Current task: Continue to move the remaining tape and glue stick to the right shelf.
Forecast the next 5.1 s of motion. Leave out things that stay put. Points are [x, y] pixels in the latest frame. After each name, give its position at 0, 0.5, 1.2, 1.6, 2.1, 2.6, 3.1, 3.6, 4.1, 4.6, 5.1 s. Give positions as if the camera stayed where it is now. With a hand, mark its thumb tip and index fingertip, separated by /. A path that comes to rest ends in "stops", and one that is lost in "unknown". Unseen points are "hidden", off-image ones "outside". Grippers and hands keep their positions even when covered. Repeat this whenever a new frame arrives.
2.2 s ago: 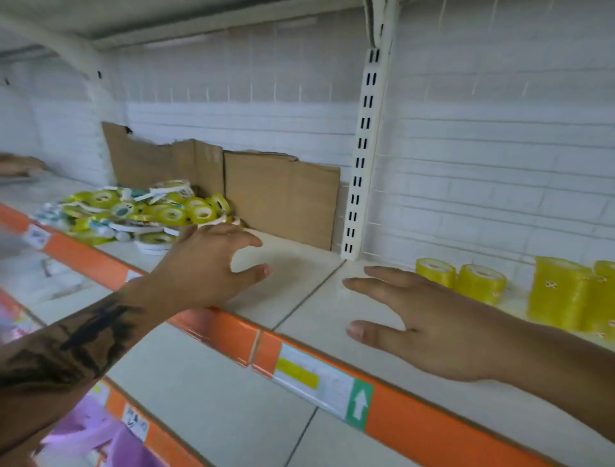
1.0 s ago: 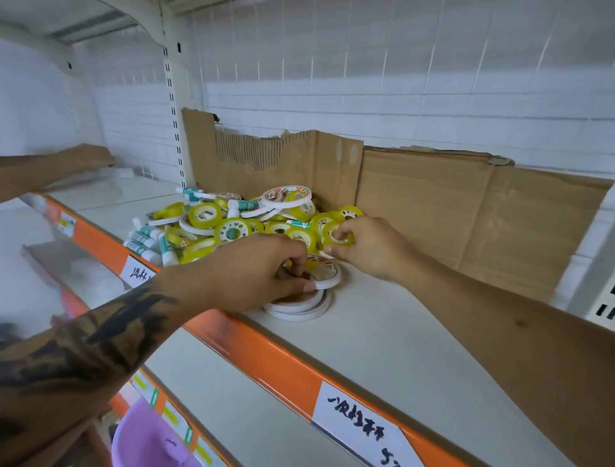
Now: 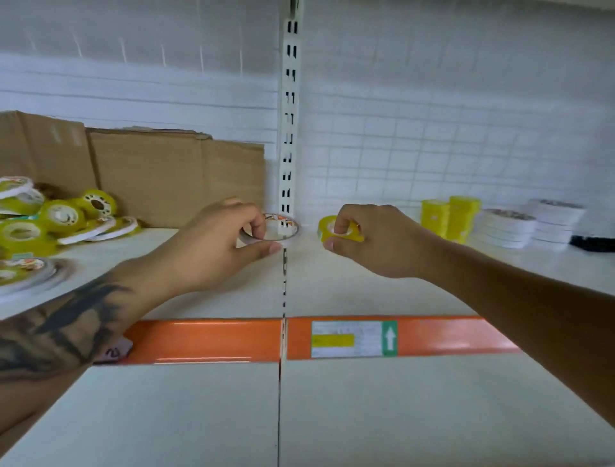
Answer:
thin white double-sided tape roll: [269, 229] [605, 274] outside outside outside outside outside [589, 189] [581, 200] [612, 201] [612, 201]
yellow tape roll with green label: [339, 231] outside outside outside outside outside outside outside outside outside outside
left hand: [281, 246]/[259, 242] [575, 289]/[524, 275] outside outside/[600, 259] [604, 280]/[580, 264] [606, 269]/[588, 262] outside/[595, 226] outside/[595, 261] outside/[592, 260] outside/[590, 261] outside
right hand: [324, 241]/[341, 236] outside outside outside outside outside outside [581, 195]/[581, 202] [578, 202]/[578, 208] [607, 231]/[599, 211] outside

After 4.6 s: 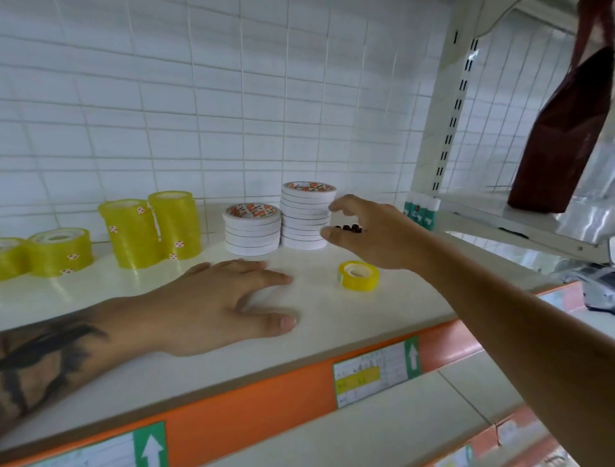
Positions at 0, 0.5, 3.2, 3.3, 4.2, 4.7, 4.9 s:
yellow tape roll with green label: [358, 275] [340, 276] outside stops
left hand: [291, 321]/[297, 272] [305, 312]/[305, 266] unknown
right hand: [323, 228]/[331, 200] [334, 297]/[345, 265] unknown

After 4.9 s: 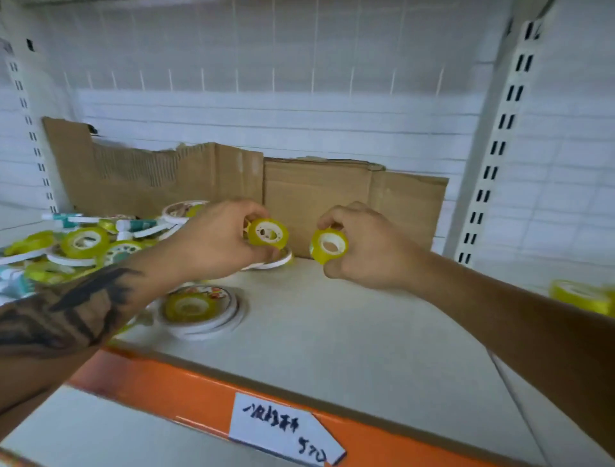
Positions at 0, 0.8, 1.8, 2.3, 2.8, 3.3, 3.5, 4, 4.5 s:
small yellow tape roll: [267, 233] outside outside outside outside outside outside outside [539, 280]
narrow yellow tape roll: [329, 246] outside outside outside outside outside outside stops
left hand: [279, 255]/[272, 228] outside outside outside outside outside outside outside [580, 389]/[510, 338]
right hand: [323, 271]/[315, 228] outside outside outside outside outside outside outside [540, 291]/[543, 278]

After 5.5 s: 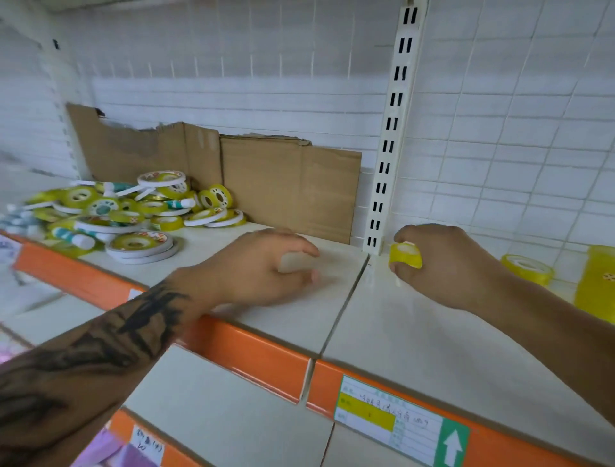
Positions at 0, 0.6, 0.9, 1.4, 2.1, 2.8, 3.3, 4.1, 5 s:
white double-sided tape roll: [139, 245] [139, 245] [136, 243] [121, 207] [107, 212] [282, 279] [524, 364] outside outside
yellow tape roll with red sticker: [135, 244] [135, 244] [135, 244] [135, 244] [128, 239] [372, 304] outside outside outside
left hand: [321, 276]/[320, 255] [142, 264]/[150, 220] [134, 263]/[158, 216] [117, 232]/[149, 187] [104, 239]/[134, 187] [295, 322]/[320, 239] [591, 437]/[551, 300] outside outside
right hand: [392, 264]/[395, 242] [228, 286]/[230, 250] [185, 269]/[195, 245] [158, 241]/[170, 234] [121, 241]/[139, 234] [361, 317]/[367, 286] outside outside outside

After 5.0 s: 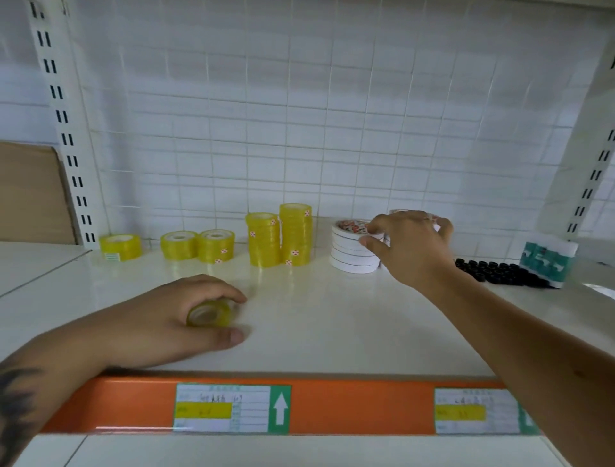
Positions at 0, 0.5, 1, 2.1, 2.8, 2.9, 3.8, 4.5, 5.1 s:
yellow tape roll with red sticker: [209, 314] [204, 314] [200, 308] [261, 210] stops
left hand: [238, 338]/[248, 303] [232, 343]/[244, 292] [193, 328]/[207, 282] [159, 313]/[178, 280] [169, 313]/[175, 286] [154, 304]/[155, 286] outside outside outside
right hand: [365, 231]/[370, 229] [354, 242]/[358, 224] [217, 317]/[214, 286] [257, 206]/[263, 207] [214, 247]/[217, 229] [175, 282]/[175, 257] outside outside outside

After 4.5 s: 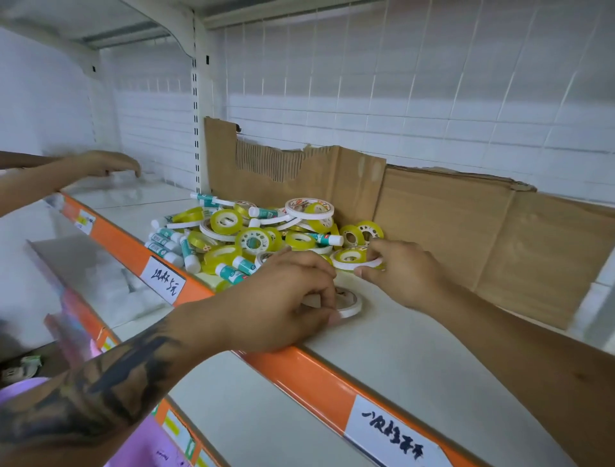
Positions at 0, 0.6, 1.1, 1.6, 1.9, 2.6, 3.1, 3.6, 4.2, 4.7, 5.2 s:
white double-sided tape roll: [332, 301] [447, 329] outside hidden hidden hidden hidden hidden hidden hidden hidden
white double-sided tape roll: [357, 259] [515, 298] outside hidden hidden hidden hidden hidden hidden hidden hidden
left hand: [340, 318]/[331, 312] [459, 364]/[454, 358] outside unknown
right hand: [357, 268]/[371, 262] [511, 319]/[529, 304] outside unknown

